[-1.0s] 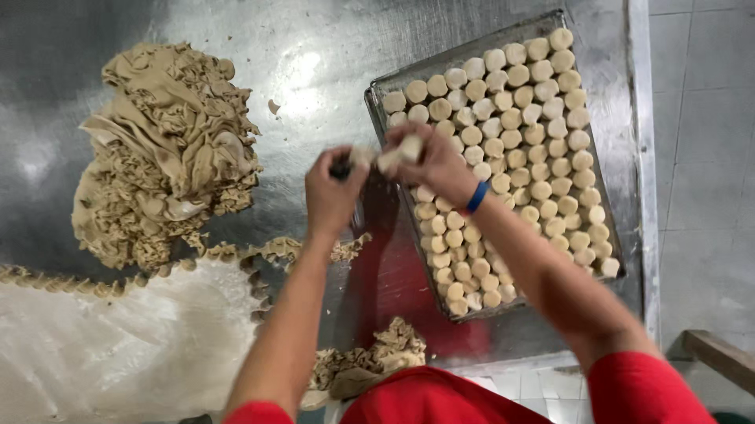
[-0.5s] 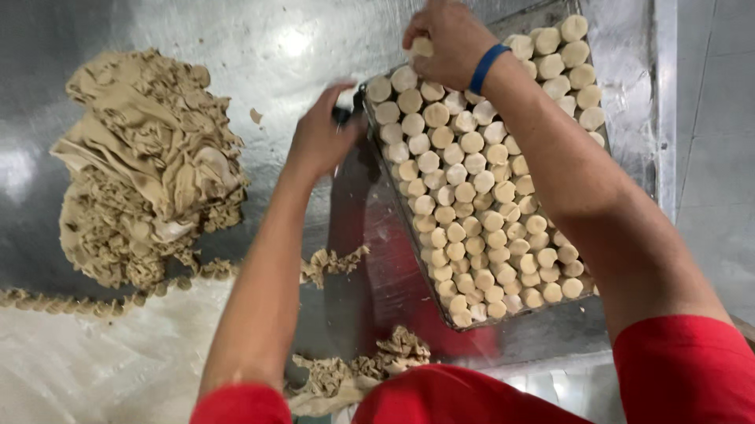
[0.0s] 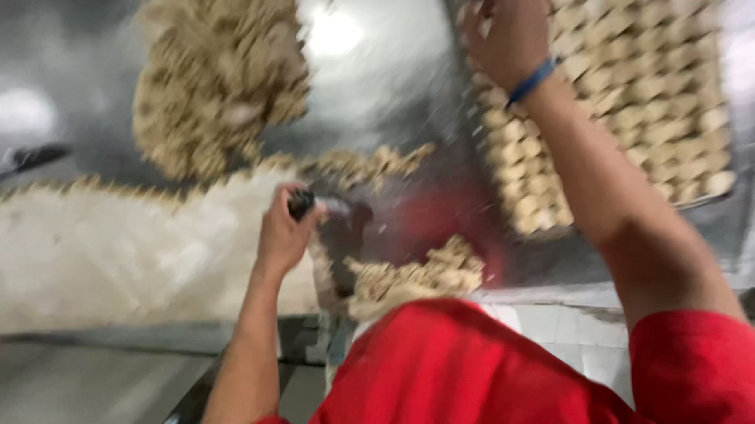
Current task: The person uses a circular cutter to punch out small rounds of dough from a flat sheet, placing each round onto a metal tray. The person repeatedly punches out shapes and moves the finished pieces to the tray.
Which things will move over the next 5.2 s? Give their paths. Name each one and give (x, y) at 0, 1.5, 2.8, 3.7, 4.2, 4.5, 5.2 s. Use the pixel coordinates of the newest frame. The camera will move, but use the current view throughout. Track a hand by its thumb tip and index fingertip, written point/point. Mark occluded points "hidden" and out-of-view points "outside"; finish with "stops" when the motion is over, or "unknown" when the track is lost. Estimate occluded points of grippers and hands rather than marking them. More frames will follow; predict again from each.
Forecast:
metal circular cutter with black top: (311, 205) (311, 197) (337, 239) (381, 242) (377, 235) (333, 249) (292, 171)
left hand: (324, 207)/(303, 190) (311, 214)/(309, 191) (347, 247)/(342, 216) (394, 244)/(370, 218) (390, 235)/(368, 214) (344, 252)/(316, 239) (295, 189)/(285, 164)

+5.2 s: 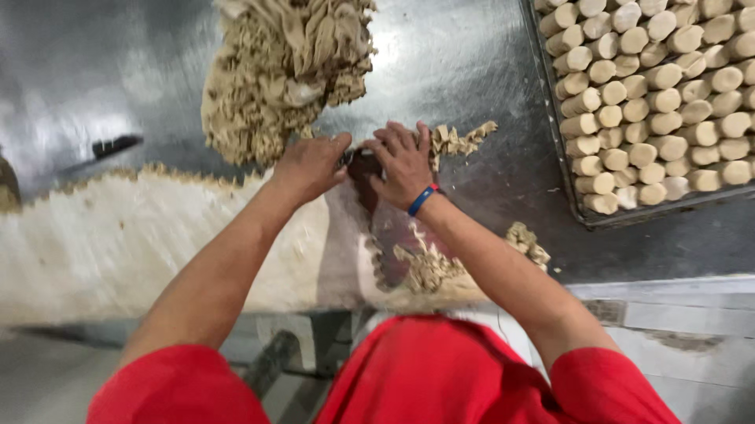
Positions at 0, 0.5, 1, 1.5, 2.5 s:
metal circular cutter with black top: (347, 157) (378, 192) (344, 272) (381, 267) (402, 267)
small clump of dough scraps: (460, 269) (460, 269) (495, 263) (491, 264) (476, 330)
left hand: (349, 174)/(341, 149) (384, 206)/(383, 190) (347, 281)/(341, 262) (374, 280)/(369, 262) (436, 264)/(420, 245)
right hand: (380, 171)/(375, 141) (409, 150)/(395, 130) (394, 280)/(398, 263) (389, 269)/(388, 258) (477, 203)/(458, 200)

